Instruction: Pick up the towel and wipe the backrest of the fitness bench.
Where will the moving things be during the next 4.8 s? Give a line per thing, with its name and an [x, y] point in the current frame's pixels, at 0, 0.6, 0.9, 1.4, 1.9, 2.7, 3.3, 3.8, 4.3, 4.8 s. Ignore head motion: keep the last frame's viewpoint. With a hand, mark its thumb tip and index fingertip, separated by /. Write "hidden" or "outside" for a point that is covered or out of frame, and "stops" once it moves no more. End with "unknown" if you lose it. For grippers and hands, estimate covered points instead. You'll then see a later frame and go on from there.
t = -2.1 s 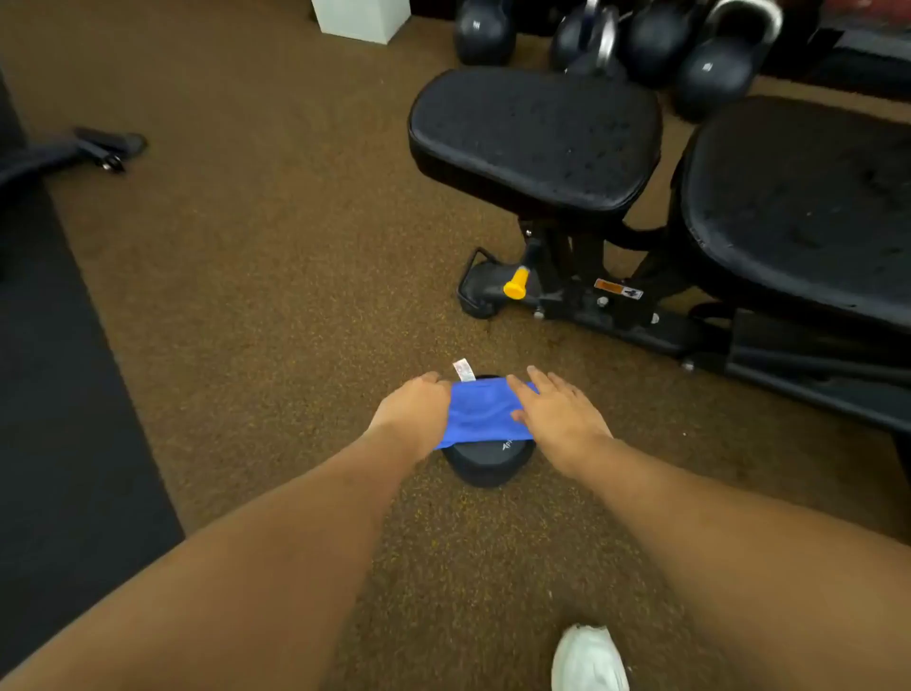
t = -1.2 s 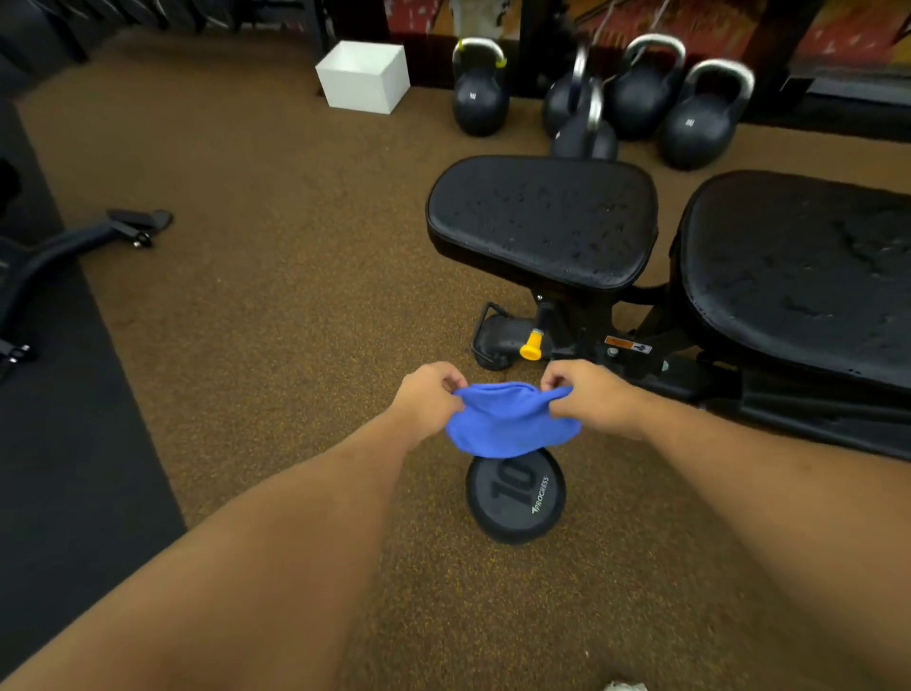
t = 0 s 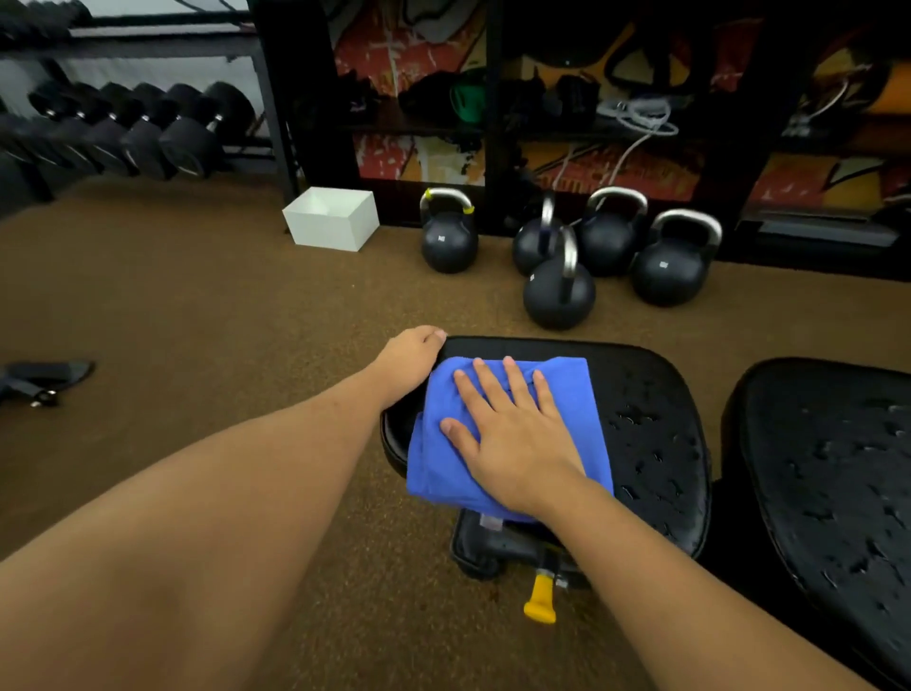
blue towel: [508, 435] [477, 419] [472, 443] [463, 462] [456, 382] [427, 414] [428, 448] [425, 416] [425, 405] [412, 433]
left hand: [437, 331]/[445, 342] [407, 319]/[434, 335] [404, 326]/[428, 336] [408, 344]/[419, 359] [413, 328]/[434, 352] [404, 308]/[427, 344] [425, 345]/[426, 364] [415, 338]/[432, 349] [453, 324]/[453, 319] [429, 329]/[437, 353]
right hand: [449, 420]/[461, 366] [419, 401]/[437, 356] [415, 417]/[428, 371] [399, 441]/[418, 387] [410, 358]/[427, 321] [403, 355]/[428, 309] [383, 397]/[421, 352] [432, 362]/[455, 320] [431, 366]/[439, 318] [382, 408]/[444, 357]

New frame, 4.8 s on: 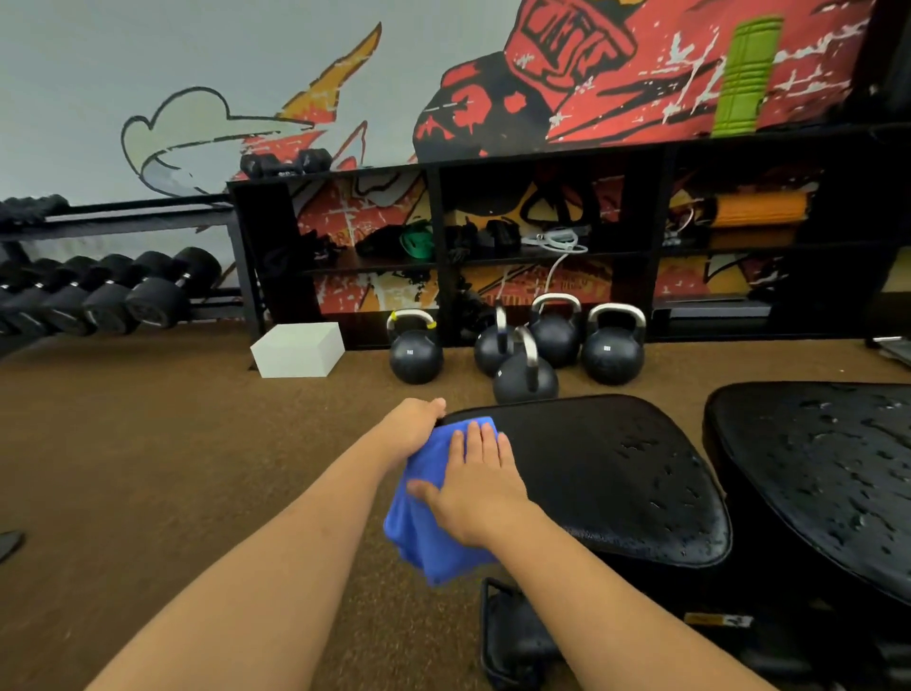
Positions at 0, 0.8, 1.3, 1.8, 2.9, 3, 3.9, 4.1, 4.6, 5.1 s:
blue towel: [444, 499] [434, 482] [449, 513] [445, 472] [495, 505] [493, 491] [501, 447] [513, 496] [509, 445] [527, 508]
right hand: [415, 476]/[460, 423] [433, 437]/[458, 405] [445, 484]/[472, 442] [456, 421]/[474, 395] [508, 478]/[531, 430] [505, 454]/[521, 415] [512, 417]/[536, 391] [524, 470]/[549, 430] [521, 415]/[547, 389] [534, 465]/[558, 427]

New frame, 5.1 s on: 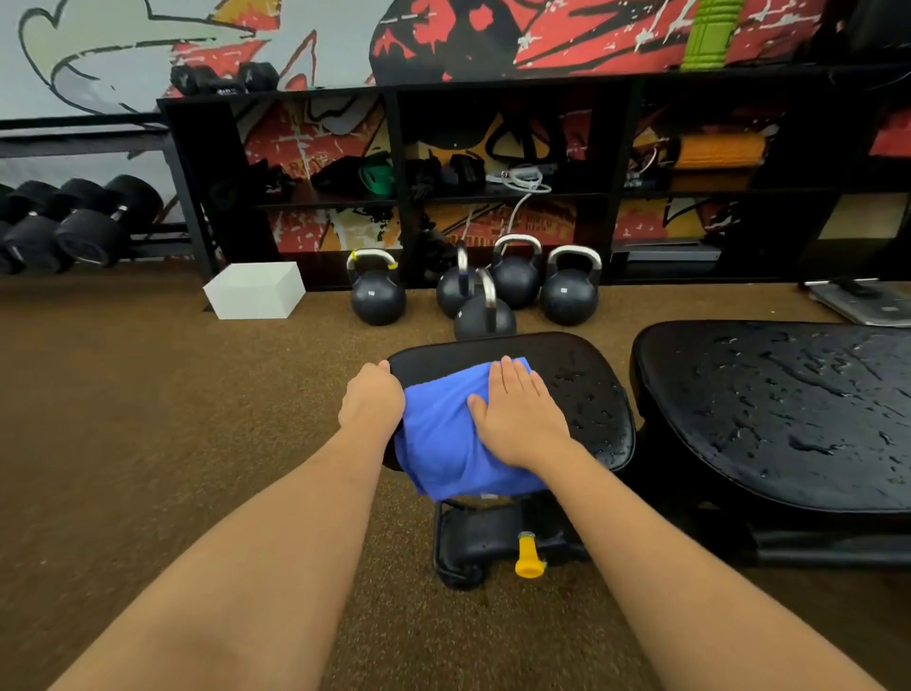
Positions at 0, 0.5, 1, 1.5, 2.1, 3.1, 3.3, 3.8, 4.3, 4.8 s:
blue towel: [467, 432] [476, 418] [470, 387] [482, 403] [496, 435] [500, 391] [503, 393] [507, 398] [515, 407] [520, 405]
left hand: [380, 366]/[373, 381] [395, 361]/[391, 367] [402, 357]/[392, 355] [419, 359]/[421, 338] [429, 358]/[427, 335] stops
right hand: [474, 395]/[499, 361] [481, 395]/[505, 360] [481, 360]/[505, 332] [491, 368]/[513, 338] [496, 399]/[520, 367] [509, 355]/[523, 323] [512, 359]/[528, 331] [512, 358]/[531, 327] [519, 367]/[540, 332] [524, 372]/[546, 340]

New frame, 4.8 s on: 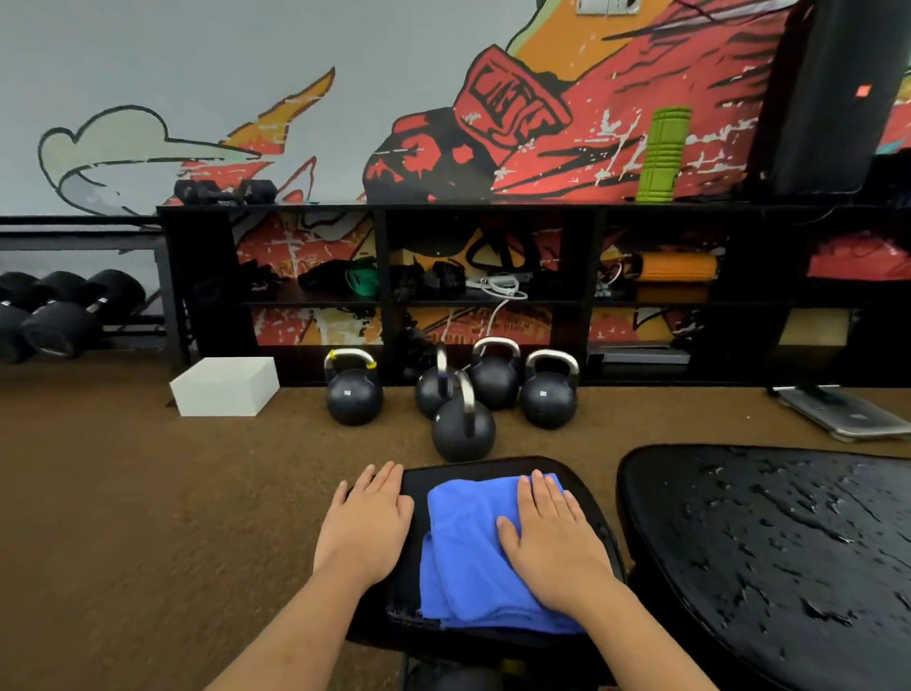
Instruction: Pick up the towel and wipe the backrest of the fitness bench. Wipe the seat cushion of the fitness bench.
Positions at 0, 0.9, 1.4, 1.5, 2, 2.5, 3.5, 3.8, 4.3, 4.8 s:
blue towel: [498, 553] [506, 520] [522, 607] [517, 570] [522, 616] [516, 527] [599, 594] [680, 520] [680, 542] [707, 626]
left hand: [400, 488]/[399, 455] [397, 492]/[396, 458] [400, 490]/[396, 456] [398, 490]/[396, 456] [398, 490]/[396, 457] [398, 490]/[397, 456] [403, 494]/[401, 460] [467, 493]/[479, 461] [591, 499]/[572, 460] [593, 496]/[573, 455]
right hand: [502, 515]/[526, 470] [511, 482]/[531, 448] [536, 562]/[549, 501] [521, 516]/[542, 474] [535, 558]/[553, 559] [522, 487]/[549, 459] [641, 525]/[627, 528] [716, 480]/[696, 458] [639, 505]/[625, 467] [663, 582]/[659, 579]

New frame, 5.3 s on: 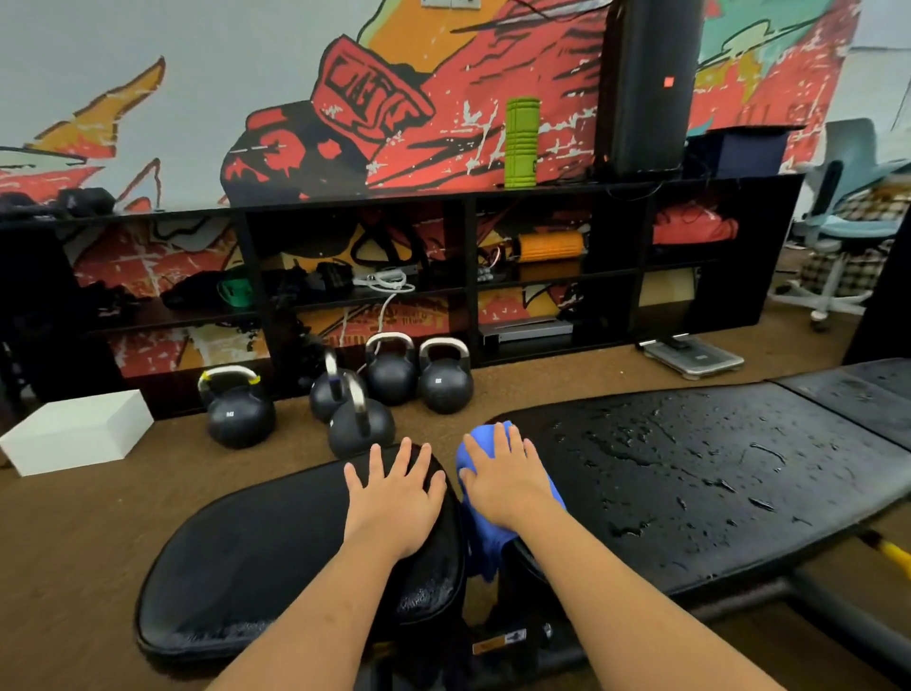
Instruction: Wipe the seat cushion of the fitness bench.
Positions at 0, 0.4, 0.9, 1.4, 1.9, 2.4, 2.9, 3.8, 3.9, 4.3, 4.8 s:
blue towel: [500, 496] [533, 583] [506, 524] [537, 557] [559, 563] [504, 468] [498, 482] [512, 476] [549, 548] [506, 450] [570, 549]
right hand: [465, 467]/[472, 431] [500, 555]/[512, 484] [476, 482]/[493, 444] [499, 520]/[505, 466] [529, 512]/[534, 466] [489, 436]/[508, 410] [492, 452]/[507, 416] [510, 459]/[518, 427] [546, 517]/[544, 474] [505, 430]/[511, 404] [562, 507]/[553, 461]

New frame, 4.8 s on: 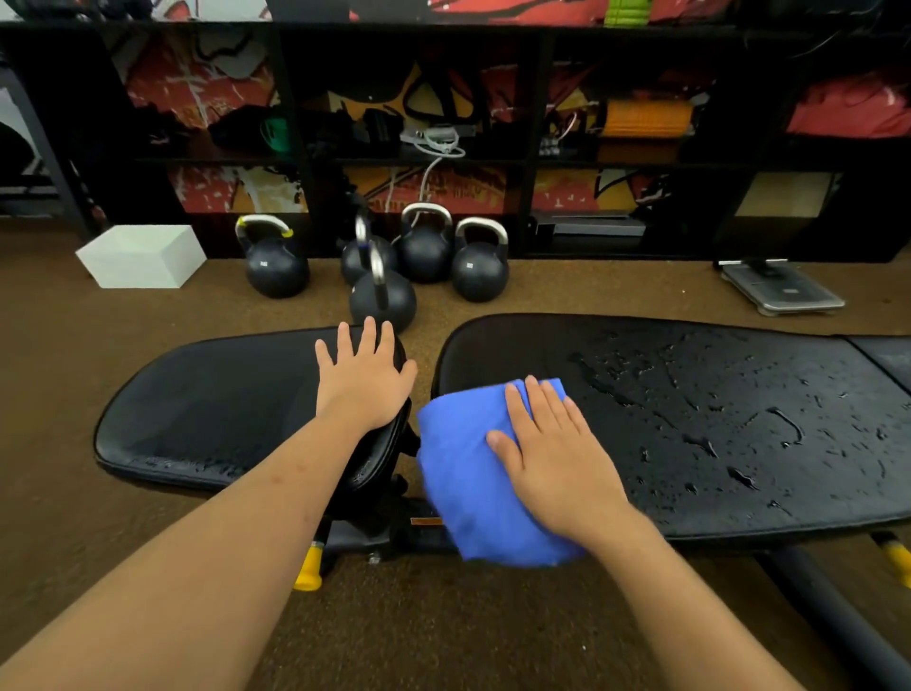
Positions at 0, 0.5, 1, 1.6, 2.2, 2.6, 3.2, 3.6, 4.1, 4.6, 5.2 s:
blue towel: [498, 472] [500, 475] [488, 359] [493, 361] [510, 428] [525, 414] [522, 367] [537, 415] [560, 470] [543, 354] [522, 357]
right hand: [497, 431]/[516, 380] [503, 436]/[521, 384] [488, 329]/[509, 302] [496, 333]/[516, 306] [514, 390]/[535, 352] [528, 390]/[548, 353] [530, 342]/[551, 320] [531, 378]/[554, 341] [580, 440]/[582, 383] [545, 329]/[564, 307] [521, 330]/[539, 304]

